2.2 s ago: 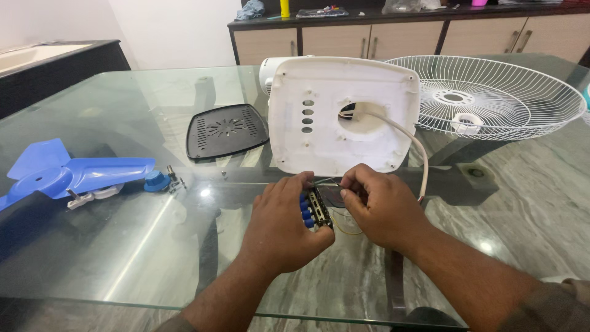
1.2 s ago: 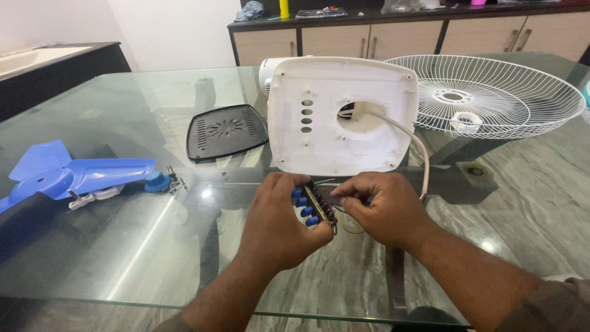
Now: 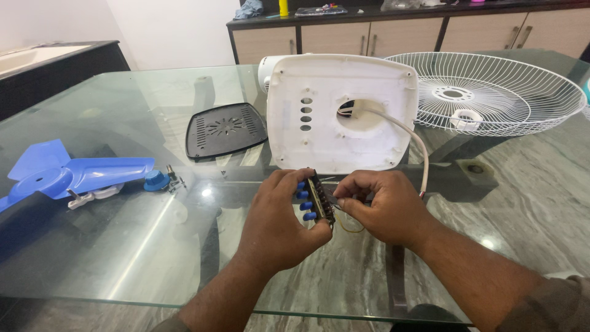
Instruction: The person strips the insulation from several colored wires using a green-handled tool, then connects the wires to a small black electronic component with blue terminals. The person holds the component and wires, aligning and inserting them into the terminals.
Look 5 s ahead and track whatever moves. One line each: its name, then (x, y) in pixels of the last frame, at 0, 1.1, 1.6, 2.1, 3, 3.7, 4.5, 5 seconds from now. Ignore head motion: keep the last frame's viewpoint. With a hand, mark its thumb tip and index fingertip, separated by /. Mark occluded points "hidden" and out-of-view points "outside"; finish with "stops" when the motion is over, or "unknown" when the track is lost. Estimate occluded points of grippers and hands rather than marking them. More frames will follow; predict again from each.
black switch block with blue buttons: (317, 199) (318, 200) (319, 200) (319, 201) (321, 207) (322, 211) stops
white cable with colored wires: (348, 210) (348, 211) (348, 211) (348, 212) (350, 218) stops
left hand: (320, 225)/(307, 174) (320, 228)/(308, 176) (321, 225)/(309, 175) (321, 227)/(310, 176) (326, 230)/(313, 186) (325, 229)/(321, 199) (325, 229)/(322, 199) (327, 226)/(330, 198)

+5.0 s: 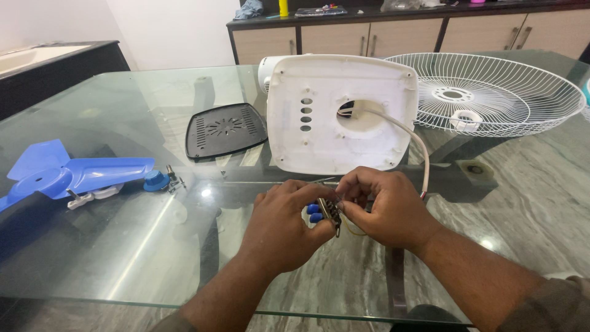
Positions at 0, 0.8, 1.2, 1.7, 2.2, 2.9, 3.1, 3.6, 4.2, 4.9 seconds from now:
black switch block with blue buttons: (324, 212) (325, 212) (327, 205) (325, 197) (329, 194) (337, 199) stops
left hand: (328, 226)/(330, 198) (328, 224)/(327, 201) (328, 229)/(317, 191) (326, 224)/(315, 178) (327, 223)/(320, 179) (334, 228)/(328, 184) (335, 229)/(329, 184) (330, 225)/(327, 181) stops
right hand: (342, 205)/(342, 197) (342, 204)/(342, 203) (341, 200)/(345, 202) (350, 191)/(344, 206) (349, 194)/(345, 202) (355, 202)/(355, 208) (356, 200)/(354, 206) (352, 195)/(349, 204) (354, 196)/(352, 206) (355, 199)/(352, 206)

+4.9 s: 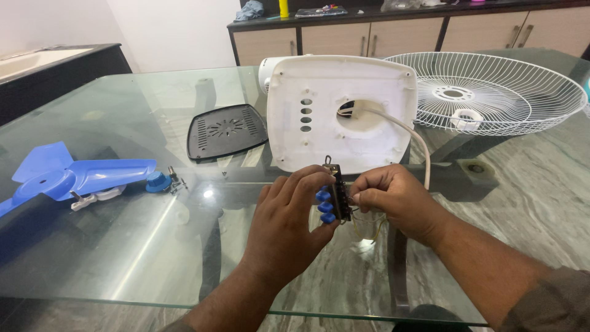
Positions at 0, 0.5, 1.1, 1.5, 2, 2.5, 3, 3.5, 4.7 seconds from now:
black switch block with blue buttons: (335, 196) (334, 195) (330, 195) (330, 196) (329, 199) (328, 197) (331, 200) (329, 205) (319, 212)
left hand: (333, 224)/(328, 180) (334, 225)/(325, 178) (335, 222)/(313, 171) (335, 222)/(313, 172) (334, 224)/(310, 172) (335, 221)/(308, 171) (334, 225)/(311, 172) (332, 229)/(311, 171) (321, 225)/(317, 204)
right hand: (356, 199)/(353, 205) (352, 198)/(351, 207) (350, 194)/(343, 196) (345, 197)/(346, 198) (348, 195)/(343, 197) (348, 194)/(343, 199) (350, 196)/(347, 205) (360, 182)/(358, 176) (346, 202)/(352, 200)

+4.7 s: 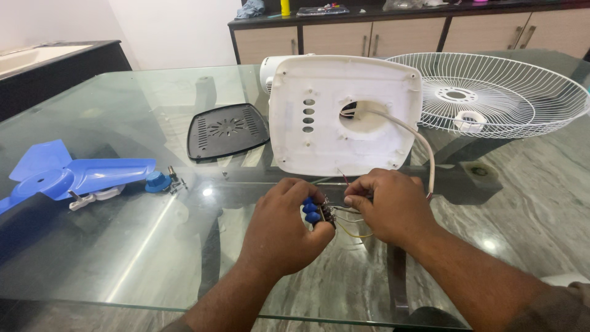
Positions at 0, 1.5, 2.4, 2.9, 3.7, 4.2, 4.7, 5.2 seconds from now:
black switch block with blue buttons: (319, 212) (323, 211) (325, 198) (326, 198) (325, 206) (329, 212) (327, 216) (326, 217)
left hand: (321, 224)/(316, 204) (335, 236)/(311, 188) (332, 228)/(313, 172) (333, 228)/(314, 174) (333, 234)/(317, 174) (330, 211)/(321, 205) (330, 205)/(326, 196) (320, 193)/(317, 200)
right hand: (346, 202)/(352, 200) (346, 196)/(346, 187) (343, 189)/(343, 187) (342, 190)/(343, 187) (340, 198)/(341, 191) (343, 200)/(343, 197) (337, 204)/(339, 198) (335, 200)/(337, 195)

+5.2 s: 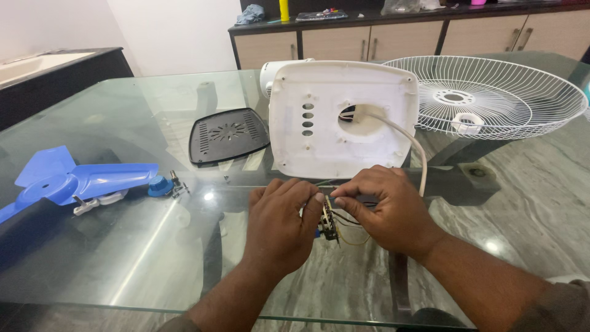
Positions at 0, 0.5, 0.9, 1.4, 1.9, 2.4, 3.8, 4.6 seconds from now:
black switch block with blue buttons: (326, 221) (318, 225) (318, 227) (321, 224) (325, 226) (317, 222) (319, 175) (314, 170)
white cable with colored wires: (350, 220) (355, 224) (349, 226) (347, 226) (356, 228) (351, 226) (367, 210) (353, 224)
left hand: (320, 198)/(317, 204) (322, 205)/(316, 193) (319, 202)/(316, 203) (317, 197)/(314, 209) (323, 199)/(317, 207) (301, 185)/(301, 193) (307, 189)/(327, 167) (284, 158)/(312, 178)
right hand: (334, 204)/(337, 199) (342, 193)/(338, 196) (331, 200)/(329, 210) (337, 203)/(338, 203) (340, 204)/(339, 214) (347, 200)/(353, 193) (360, 170)/(356, 176) (340, 179)/(339, 186)

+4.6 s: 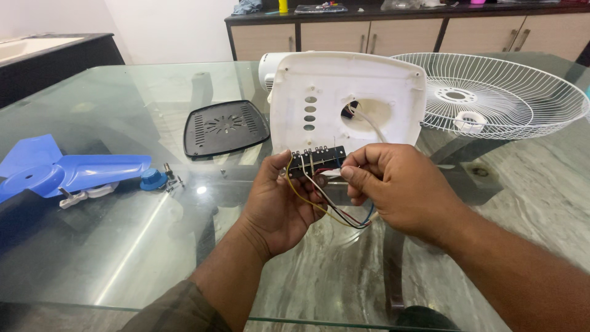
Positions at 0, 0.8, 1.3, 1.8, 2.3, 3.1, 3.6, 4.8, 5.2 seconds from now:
black switch block with blue buttons: (316, 162) (317, 163) (318, 163) (322, 167) (322, 167) (321, 169) (322, 167) (326, 171) (319, 190)
white cable with colored wires: (355, 219) (366, 207) (371, 200) (371, 198) (370, 198) (370, 201) (371, 200) (375, 207) (378, 237)
left hand: (285, 149)/(313, 170) (285, 150)/(318, 170) (288, 151)/(313, 171) (296, 157)/(315, 171) (297, 157)/(316, 172) (298, 157)/(318, 172) (298, 157)/(318, 172) (303, 166)/(324, 165) (325, 205)/(320, 200)
right hand: (343, 172)/(342, 179) (367, 154)/(358, 142) (359, 145)/(356, 150) (356, 139)/(349, 152) (358, 139)/(350, 152) (356, 142)/(348, 155) (359, 140)/(350, 155) (368, 145)/(360, 157) (374, 174)/(371, 171)

